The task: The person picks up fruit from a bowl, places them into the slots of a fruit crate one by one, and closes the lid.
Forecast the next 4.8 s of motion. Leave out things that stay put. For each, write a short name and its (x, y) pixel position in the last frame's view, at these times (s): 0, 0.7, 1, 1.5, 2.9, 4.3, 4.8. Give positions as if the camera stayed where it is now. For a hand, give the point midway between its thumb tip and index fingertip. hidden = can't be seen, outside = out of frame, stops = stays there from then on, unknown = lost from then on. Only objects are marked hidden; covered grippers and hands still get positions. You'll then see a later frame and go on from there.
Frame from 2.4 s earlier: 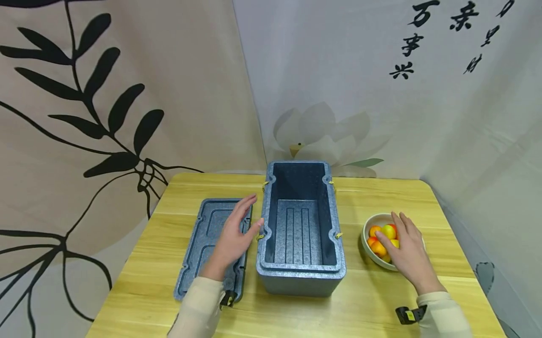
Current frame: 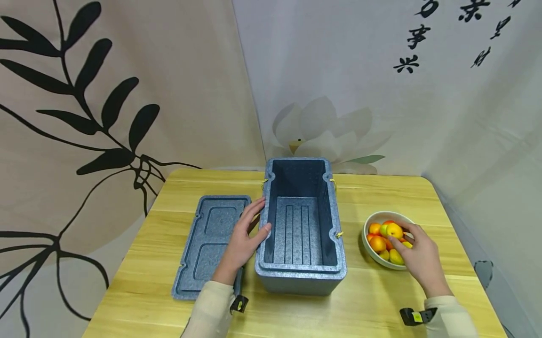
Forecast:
small yellow lemon: (395, 232) (395, 222) (392, 219) (389, 214) (365, 189) (328, 171) (322, 169)
right hand: (387, 229) (388, 221) (385, 217) (381, 213) (358, 189) (320, 172) (314, 170)

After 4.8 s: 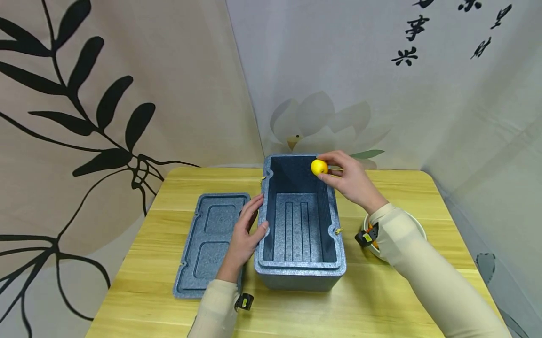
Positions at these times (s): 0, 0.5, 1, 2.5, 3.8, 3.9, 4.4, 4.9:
small yellow lemon: (319, 167) (316, 172) (307, 174) (295, 202) stops
right hand: (313, 167) (305, 173) (301, 174) (319, 171) (353, 183) (355, 185) (365, 192) (370, 203)

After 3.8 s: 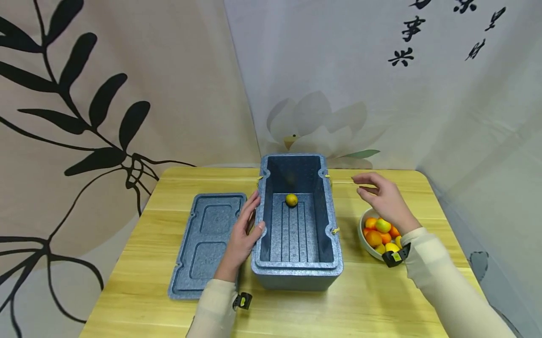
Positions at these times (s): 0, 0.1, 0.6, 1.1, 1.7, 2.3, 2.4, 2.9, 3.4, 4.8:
small yellow lemon: (383, 225) (383, 225) (383, 225) (383, 225) (383, 225) (383, 225) (383, 225) (384, 226) (383, 225) (383, 214)
right hand: (350, 183) (351, 185) (362, 191) (366, 202) (374, 210) (376, 217) (376, 218) (375, 223) (374, 224) (374, 212)

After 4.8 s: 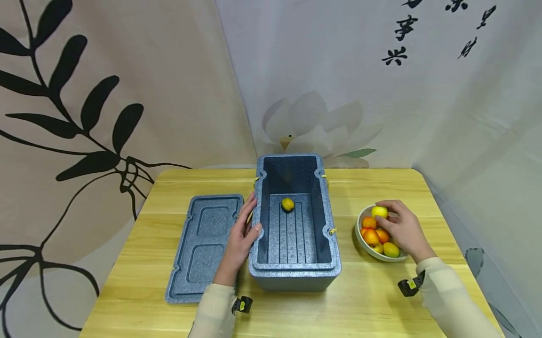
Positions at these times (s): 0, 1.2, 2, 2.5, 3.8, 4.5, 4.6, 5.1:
small yellow lemon: (379, 212) (371, 189) (358, 179) (345, 172) (323, 166) (310, 165) (307, 165) (302, 163)
right hand: (371, 211) (362, 188) (350, 177) (337, 171) (316, 165) (304, 165) (301, 165) (296, 163)

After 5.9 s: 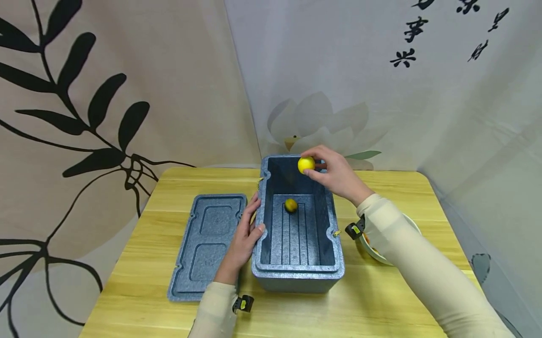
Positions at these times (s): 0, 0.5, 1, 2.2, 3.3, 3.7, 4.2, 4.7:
small yellow lemon: (306, 165) (310, 228) stops
right hand: (297, 164) (297, 164) (303, 165) (332, 173) (352, 186) (357, 193) (362, 206) (364, 219)

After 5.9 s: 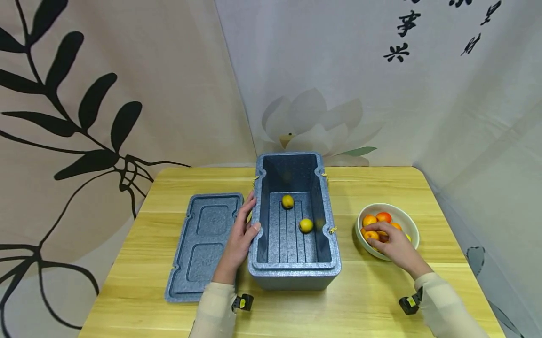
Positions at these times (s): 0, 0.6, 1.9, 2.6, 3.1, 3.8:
small orange tangerine: (371, 237) (370, 235) (372, 214) (365, 202) (356, 190) (352, 181)
right hand: (360, 235) (360, 234) (363, 211) (356, 199) (349, 187) (344, 178)

